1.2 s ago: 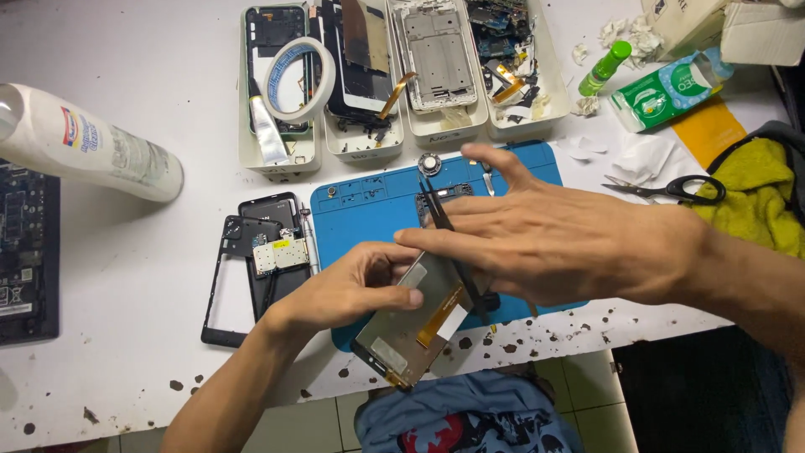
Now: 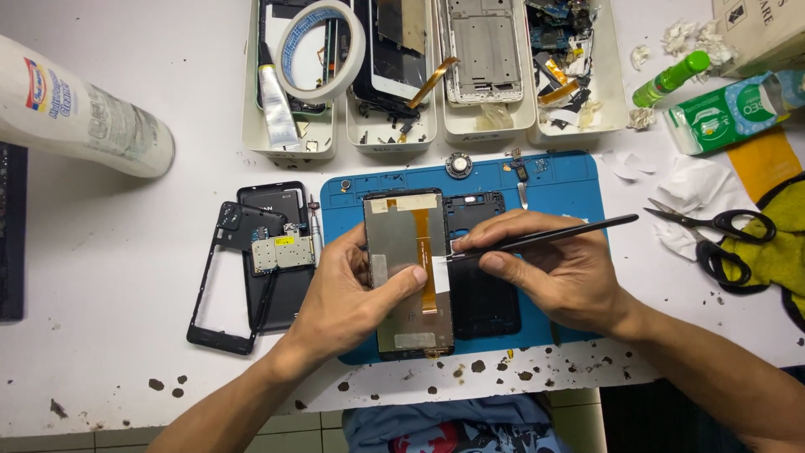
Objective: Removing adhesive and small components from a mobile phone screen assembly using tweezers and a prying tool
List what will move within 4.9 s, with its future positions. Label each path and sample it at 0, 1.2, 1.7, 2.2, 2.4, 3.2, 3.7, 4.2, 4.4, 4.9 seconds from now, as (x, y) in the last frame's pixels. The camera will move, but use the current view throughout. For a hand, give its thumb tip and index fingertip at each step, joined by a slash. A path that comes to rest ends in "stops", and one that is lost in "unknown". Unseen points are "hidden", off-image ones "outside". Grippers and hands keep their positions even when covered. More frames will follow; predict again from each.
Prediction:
phone screen assembly with orange flex cable: (409, 273) (408, 279) (406, 276) (401, 267) (400, 265) stops
black tweezers: (543, 237) (534, 251) (537, 257) (547, 268) (534, 285) stops
left hand: (425, 270)/(423, 241) (434, 278)/(426, 242) (431, 277)/(424, 243) (421, 266)/(415, 231) (419, 261)/(412, 223) stops
right hand: (482, 262)/(473, 245) (472, 272)/(465, 261) (469, 278)/(463, 264) (479, 291)/(473, 273) (467, 303)/(457, 285) stops

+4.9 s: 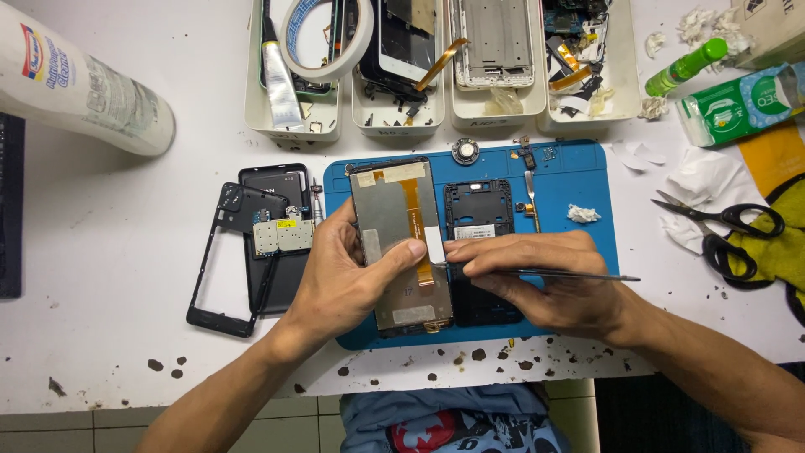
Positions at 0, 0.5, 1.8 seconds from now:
black tweezers: (542, 273) (553, 260) (548, 270)
right hand: (472, 288)/(465, 272) (483, 276)/(477, 259) (477, 286)/(472, 272)

